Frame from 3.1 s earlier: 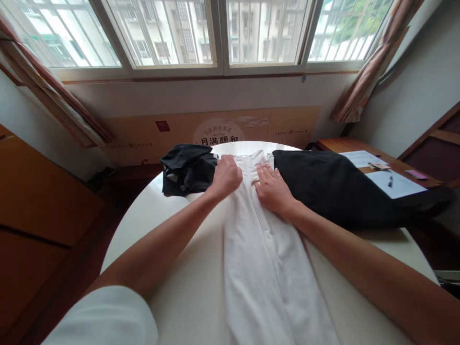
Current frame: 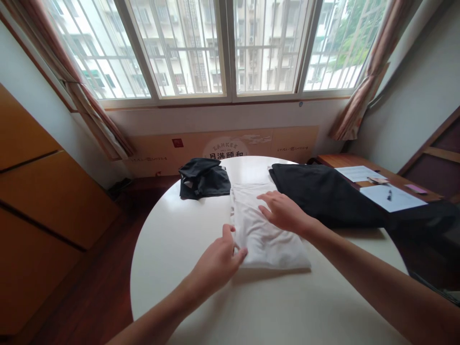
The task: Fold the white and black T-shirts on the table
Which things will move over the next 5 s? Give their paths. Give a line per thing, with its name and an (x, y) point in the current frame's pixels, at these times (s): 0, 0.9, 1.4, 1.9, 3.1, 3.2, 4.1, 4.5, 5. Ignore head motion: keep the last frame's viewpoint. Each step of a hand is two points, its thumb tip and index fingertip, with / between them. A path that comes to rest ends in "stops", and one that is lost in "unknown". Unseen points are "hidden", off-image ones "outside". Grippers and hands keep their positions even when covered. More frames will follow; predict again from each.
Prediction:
white T-shirt: (264, 228) (255, 243) (257, 247) (257, 269) (332, 175) (333, 182) (326, 184) stops
black Nike T-shirt: (203, 178) (203, 178) (203, 178) (203, 178) (203, 178) (203, 178) (203, 178) (207, 179) (211, 171)
left hand: (245, 247)/(238, 234) (232, 232)/(228, 230) (234, 213)/(232, 196) (240, 213)/(232, 200) (310, 148)/(302, 147) (310, 170)/(299, 163) (295, 208)/(293, 210) (199, 179)/(189, 167) (207, 143)/(209, 144)
right hand: (258, 208)/(256, 202) (239, 226)/(240, 208) (232, 334)/(210, 293) (273, 213)/(273, 204) (339, 138)/(336, 139) (327, 149)/(334, 145) (295, 198)/(297, 185) (290, 201)/(298, 185) (290, 198)/(293, 183)

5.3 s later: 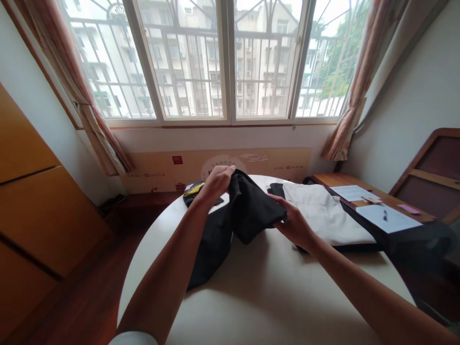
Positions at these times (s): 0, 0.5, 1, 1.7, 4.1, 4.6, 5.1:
black Nike T-shirt: (236, 217) (238, 229) (238, 229) (241, 227) (226, 230) (231, 231) (236, 226)
left hand: (237, 169)/(233, 180) (223, 190)/(220, 193) (259, 208)/(263, 211) (225, 187)/(230, 186) (211, 199)/(206, 199) (212, 208)/(216, 199) (235, 196)/(230, 199)
right hand: (268, 219)/(264, 200) (282, 225)/(279, 219) (279, 222)/(280, 203) (297, 208)/(292, 206) (259, 242)/(251, 224) (279, 236)/(276, 237) (261, 266)/(254, 256)

